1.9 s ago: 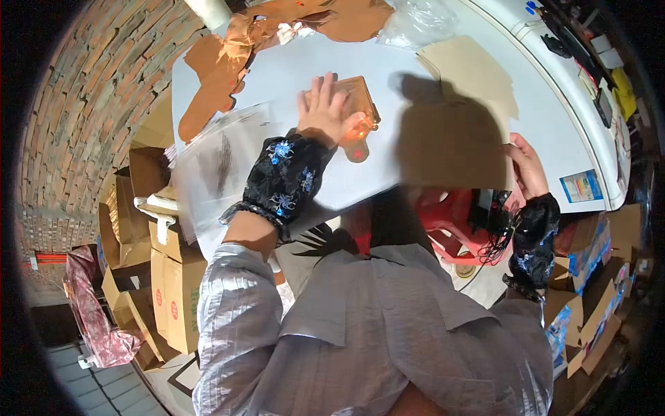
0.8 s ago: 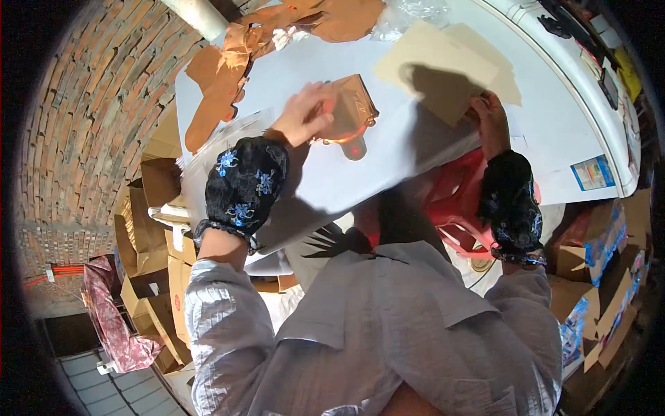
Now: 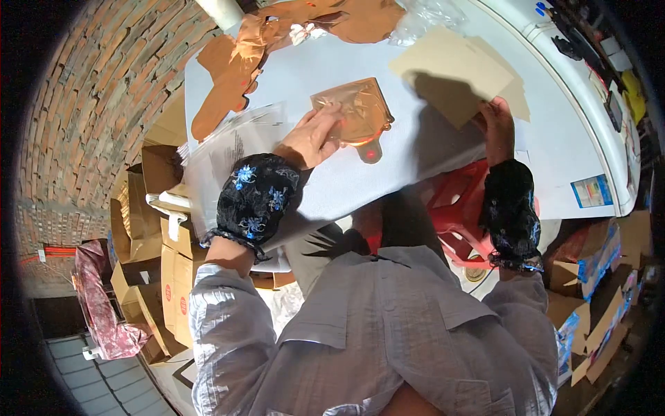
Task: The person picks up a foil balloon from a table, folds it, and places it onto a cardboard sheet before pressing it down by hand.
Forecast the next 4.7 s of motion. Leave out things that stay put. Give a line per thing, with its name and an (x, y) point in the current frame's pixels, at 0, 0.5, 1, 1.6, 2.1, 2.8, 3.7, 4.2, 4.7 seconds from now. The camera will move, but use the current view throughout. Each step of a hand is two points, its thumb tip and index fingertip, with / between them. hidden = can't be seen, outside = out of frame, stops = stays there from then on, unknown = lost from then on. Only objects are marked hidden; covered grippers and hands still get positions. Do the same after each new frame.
folded copper foil balloon: (354, 112) (356, 110) (353, 104) (345, 73) (341, 52) (338, 56) (336, 53) (345, 63) (347, 99)
beige cardboard sheet: (452, 76) (450, 116) (446, 170) (404, 147) (361, 122) (352, 112) (343, 111) stops
left hand: (335, 143)/(342, 114) (329, 136)/(341, 95) (331, 97)/(332, 88) (322, 62)/(321, 64) (323, 64)/(322, 66) (325, 57)/(318, 71) (324, 60)/(321, 68) (326, 85)/(324, 80) (321, 115)/(322, 108)
right hand: (481, 101)/(478, 97) (493, 134)/(485, 123) (488, 166)/(478, 157) (455, 140)/(445, 134) (405, 113)/(399, 110) (391, 104)/(393, 93) (348, 115)/(346, 93) (349, 116)/(347, 94) (357, 119)/(362, 109)

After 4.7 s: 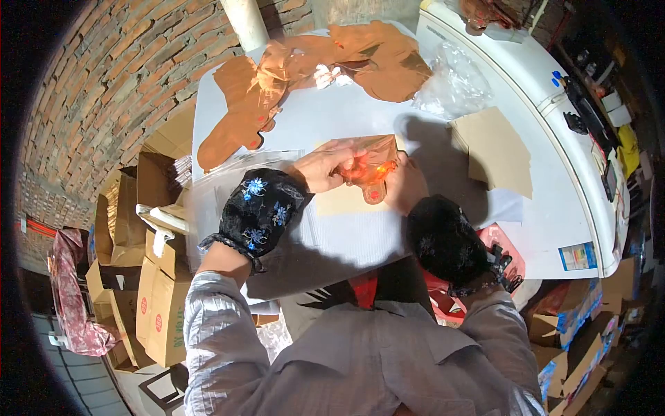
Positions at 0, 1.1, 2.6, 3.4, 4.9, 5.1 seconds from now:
beige cardboard sheet: (362, 177) (362, 177) (362, 177) (362, 177) (492, 156) (486, 155)
left hand: (339, 174)/(342, 167) (363, 169)/(365, 152) (365, 176)/(361, 148) (365, 177)/(363, 149) (360, 178)/(356, 154) (362, 177)/(356, 152)
right hand: (374, 183)/(380, 173) (418, 163)/(415, 156) (373, 168)/(382, 139) (369, 164)/(370, 152) (524, 191)/(521, 187) (517, 180)/(518, 177)

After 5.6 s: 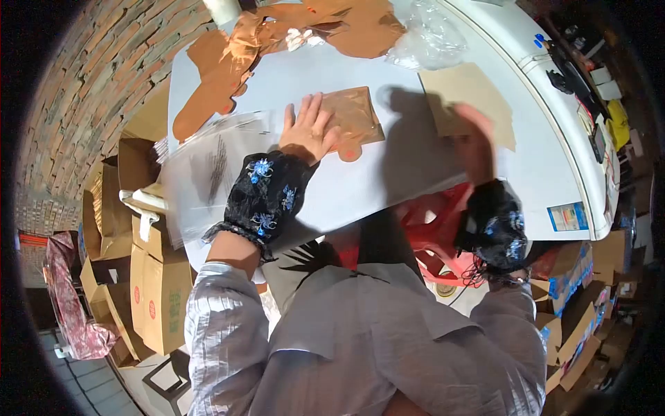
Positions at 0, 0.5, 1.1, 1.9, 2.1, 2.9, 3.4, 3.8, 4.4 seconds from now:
right hand: (454, 130)/(454, 113) (357, 142)/(359, 137) (350, 134)/(360, 130) (365, 155)/(360, 144) (367, 152)/(362, 137) (368, 128)/(371, 112) (365, 118)/(369, 101) (354, 127)/(355, 95) (357, 122)/(355, 95)

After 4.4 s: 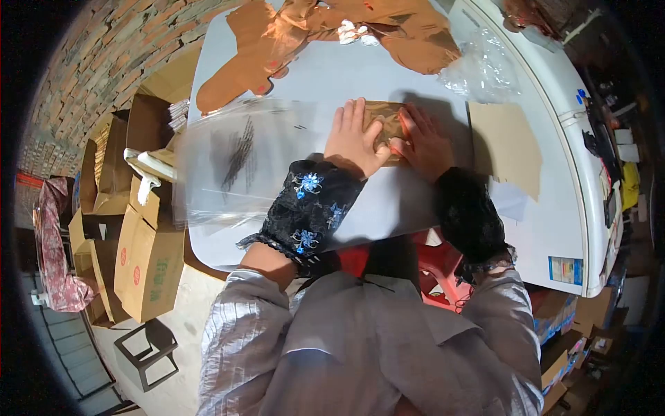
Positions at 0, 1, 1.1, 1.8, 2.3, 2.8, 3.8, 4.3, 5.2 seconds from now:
folded copper foil balloon: (382, 131) (390, 129) (390, 129) (388, 127) (417, 117) (513, 170) (412, 173) (410, 174) (454, 168)
beige cardboard sheet: (503, 144) (503, 144) (503, 144) (503, 144) (503, 144) (503, 144) (393, 164) (403, 169) (401, 178)
right hand: (400, 138)/(405, 110) (404, 165)/(398, 156) (402, 163)/(395, 153) (390, 149)/(390, 137) (435, 139)/(431, 126) (520, 180)/(516, 182) (427, 185)/(422, 181) (423, 187)/(418, 178) (465, 188)/(457, 182)

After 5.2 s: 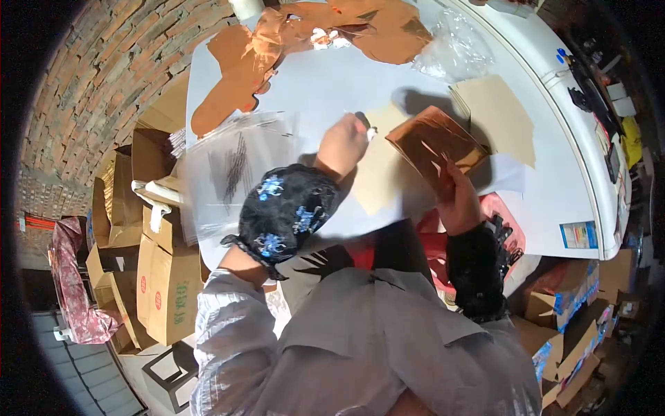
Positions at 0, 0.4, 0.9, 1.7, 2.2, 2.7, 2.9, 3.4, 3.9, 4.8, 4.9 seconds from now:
folded copper foil balloon: (436, 147) (401, 150) (429, 157) (389, 151) (396, 152) (396, 150) (396, 150) (396, 150) (396, 155) (388, 153) (389, 153)
left hand: (360, 133)/(358, 131) (332, 128)/(338, 128) (351, 119)/(352, 115) (322, 139)/(324, 133) (377, 162)/(376, 142) (382, 168)/(386, 141) (382, 169)/(387, 143) (380, 168)/(388, 144) (389, 192)/(393, 147) (390, 204)/(392, 147) unknown
right hand: (451, 165)/(443, 159) (415, 160)/(410, 159) (441, 172)/(433, 169) (404, 159)/(396, 154) (397, 166)/(392, 159) (387, 168)/(385, 163) (384, 173)/(386, 160) (399, 162)/(394, 160) (432, 163)/(440, 156) (412, 188)/(408, 145) (407, 176)/(404, 134)

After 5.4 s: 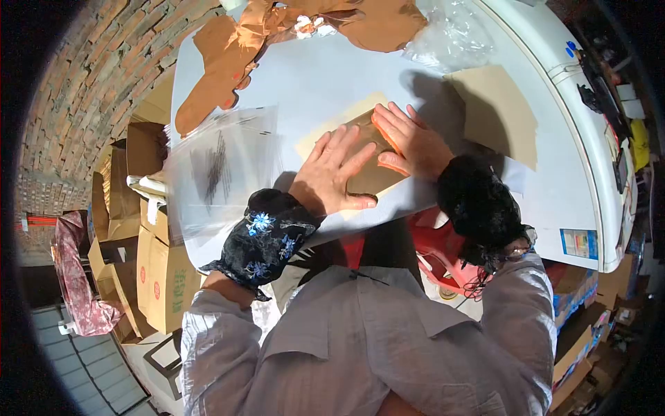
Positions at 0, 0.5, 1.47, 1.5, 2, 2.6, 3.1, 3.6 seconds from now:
right hand: (385, 157)/(378, 120) (432, 152)/(427, 140) (421, 136)/(421, 130) (420, 135)/(421, 130) (395, 168)/(389, 157) (411, 166)/(417, 152) (407, 144)/(409, 147) (404, 138)/(409, 148)

